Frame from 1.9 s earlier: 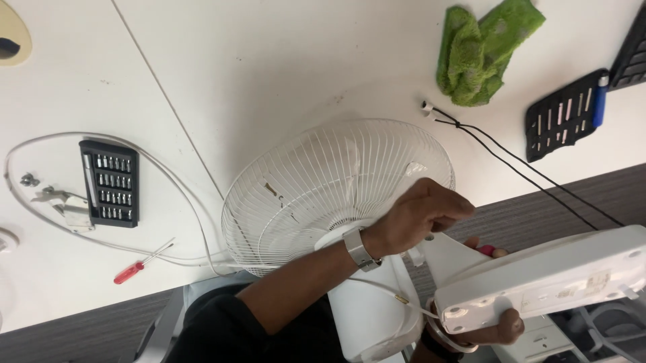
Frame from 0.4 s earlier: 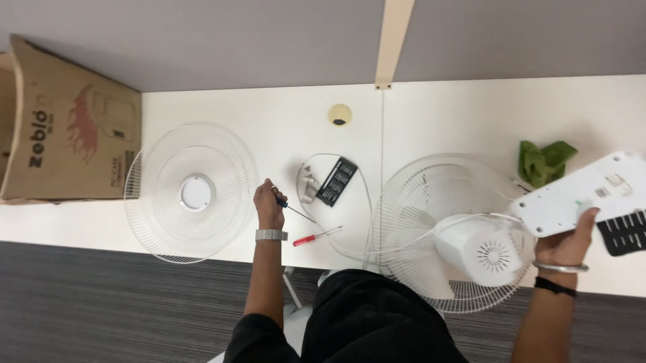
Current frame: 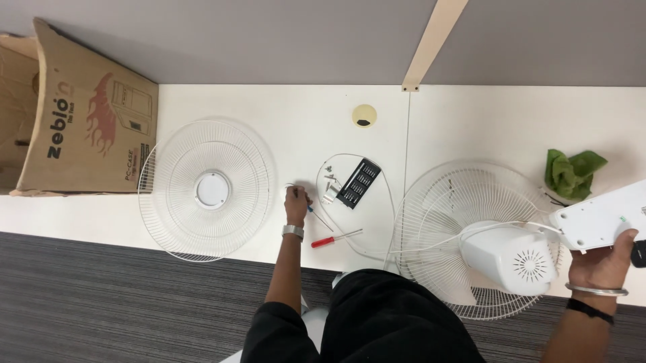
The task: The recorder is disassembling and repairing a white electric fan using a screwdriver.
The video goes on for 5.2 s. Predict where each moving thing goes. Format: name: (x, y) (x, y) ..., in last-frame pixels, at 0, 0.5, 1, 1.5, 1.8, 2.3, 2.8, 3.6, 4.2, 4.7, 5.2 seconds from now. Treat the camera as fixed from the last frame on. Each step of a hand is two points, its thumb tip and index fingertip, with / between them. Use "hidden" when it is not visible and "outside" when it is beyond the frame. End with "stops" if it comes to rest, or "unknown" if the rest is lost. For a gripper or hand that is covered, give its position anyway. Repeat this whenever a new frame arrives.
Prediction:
white electric fan: (507, 244) (511, 243) (520, 243) (518, 242) (582, 256) (582, 261) (525, 257) (507, 248) (490, 247) (486, 238) (492, 238)
blue-handled screwdriver: (314, 213) (308, 192) (315, 201) (322, 209) stops
metal bolt with white knob: (331, 187) (329, 183) (328, 178) (394, 212) (429, 243) hidden hidden (452, 268) hidden hidden hidden
black fan pull cords: hidden hidden hidden hidden outside outside (639, 311) (575, 301) (471, 282) (456, 262) (460, 265)
left hand: (302, 187)/(304, 189) (330, 186)/(326, 176) (326, 181)/(323, 179) (396, 201)/(398, 200) (432, 233)/(438, 238) (489, 229)/(502, 207) (462, 241)/(472, 240) (464, 272)/(470, 266) (453, 280)/(451, 270) (449, 274)/(448, 268) (451, 271)/(449, 264)
right hand: (633, 234)/(617, 212) (622, 229)/(612, 216) (608, 233)/(611, 219) (601, 231)/(597, 214) outside outside (535, 357)/(565, 336) (474, 341)/(492, 314) (493, 339)/(494, 313) (485, 313)/(484, 286) (499, 298)/(491, 277)

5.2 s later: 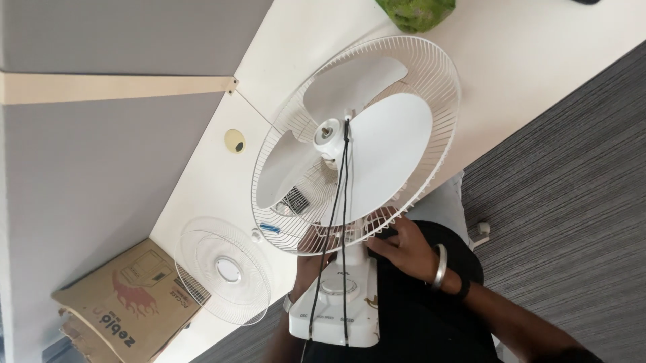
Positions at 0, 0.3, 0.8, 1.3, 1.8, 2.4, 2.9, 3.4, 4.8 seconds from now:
white electric fan: (345, 182) (343, 183) (350, 187) (347, 191) (353, 186) (354, 185) (336, 201) (331, 210) (257, 247)
metal bolt with white knob: hidden (321, 254) (300, 262) (318, 238) (333, 212) (323, 226) (316, 268) (319, 262) (255, 256)
black fan pull cords: (335, 232) (356, 223) (397, 203) (374, 210) (376, 216) (382, 207) (373, 221) (371, 224) (345, 243)
left hand: (334, 242)/(334, 233) (321, 257)/(323, 241) (301, 271)/(298, 250) (319, 246)/(317, 231) (331, 220)/(336, 209) (319, 236)/(330, 225) (311, 273)/(317, 260) (313, 264)/(321, 257) (255, 260)/(252, 247)
right hand: (369, 243)/(367, 219) (402, 304)/(370, 262) (422, 291)/(416, 265) (417, 330)/(398, 272) (413, 325)/(396, 274) (432, 325)/(408, 270) (419, 326)/(397, 284) (416, 328)/(393, 279) (377, 323)/(379, 316)

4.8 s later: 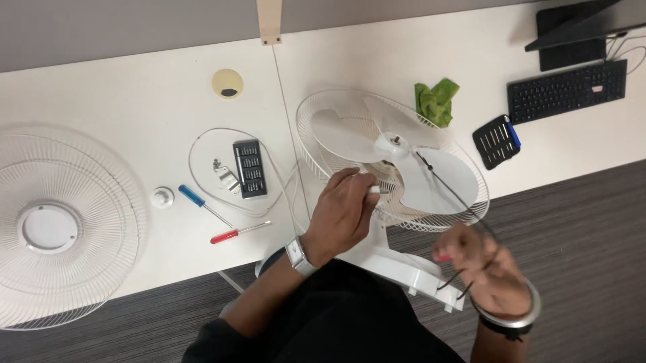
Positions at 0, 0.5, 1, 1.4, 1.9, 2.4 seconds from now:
white electric fan: (392, 182) (397, 180) (402, 190) (401, 185) (385, 180) (485, 133)
metal bolt with white knob: (374, 190) (380, 182) (393, 190) (334, 150) (309, 116) (378, 90)
black fan pull cords: (466, 212) (485, 334) (476, 309) (465, 276) hidden hidden
left hand: (374, 193)/(372, 181) (382, 185)/(377, 177) (396, 193)/(389, 184) (335, 153)/(334, 151) (306, 103)/(309, 112) (376, 89)/(373, 79)
right hand: (483, 278)/(477, 275) (507, 346)/(498, 333) (479, 304)/(482, 263) (443, 315)/(431, 271) (474, 186)/(459, 181) (511, 203)/(525, 166)

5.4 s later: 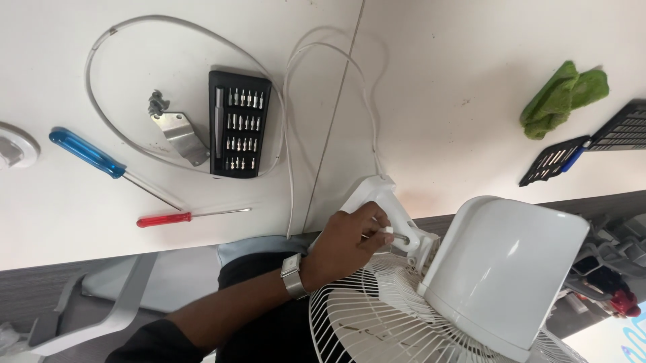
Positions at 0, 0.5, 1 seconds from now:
metal bolt with white knob: (394, 234) (388, 225) outside
left hand: (391, 240)/(383, 229) (387, 232)/(376, 219) outside

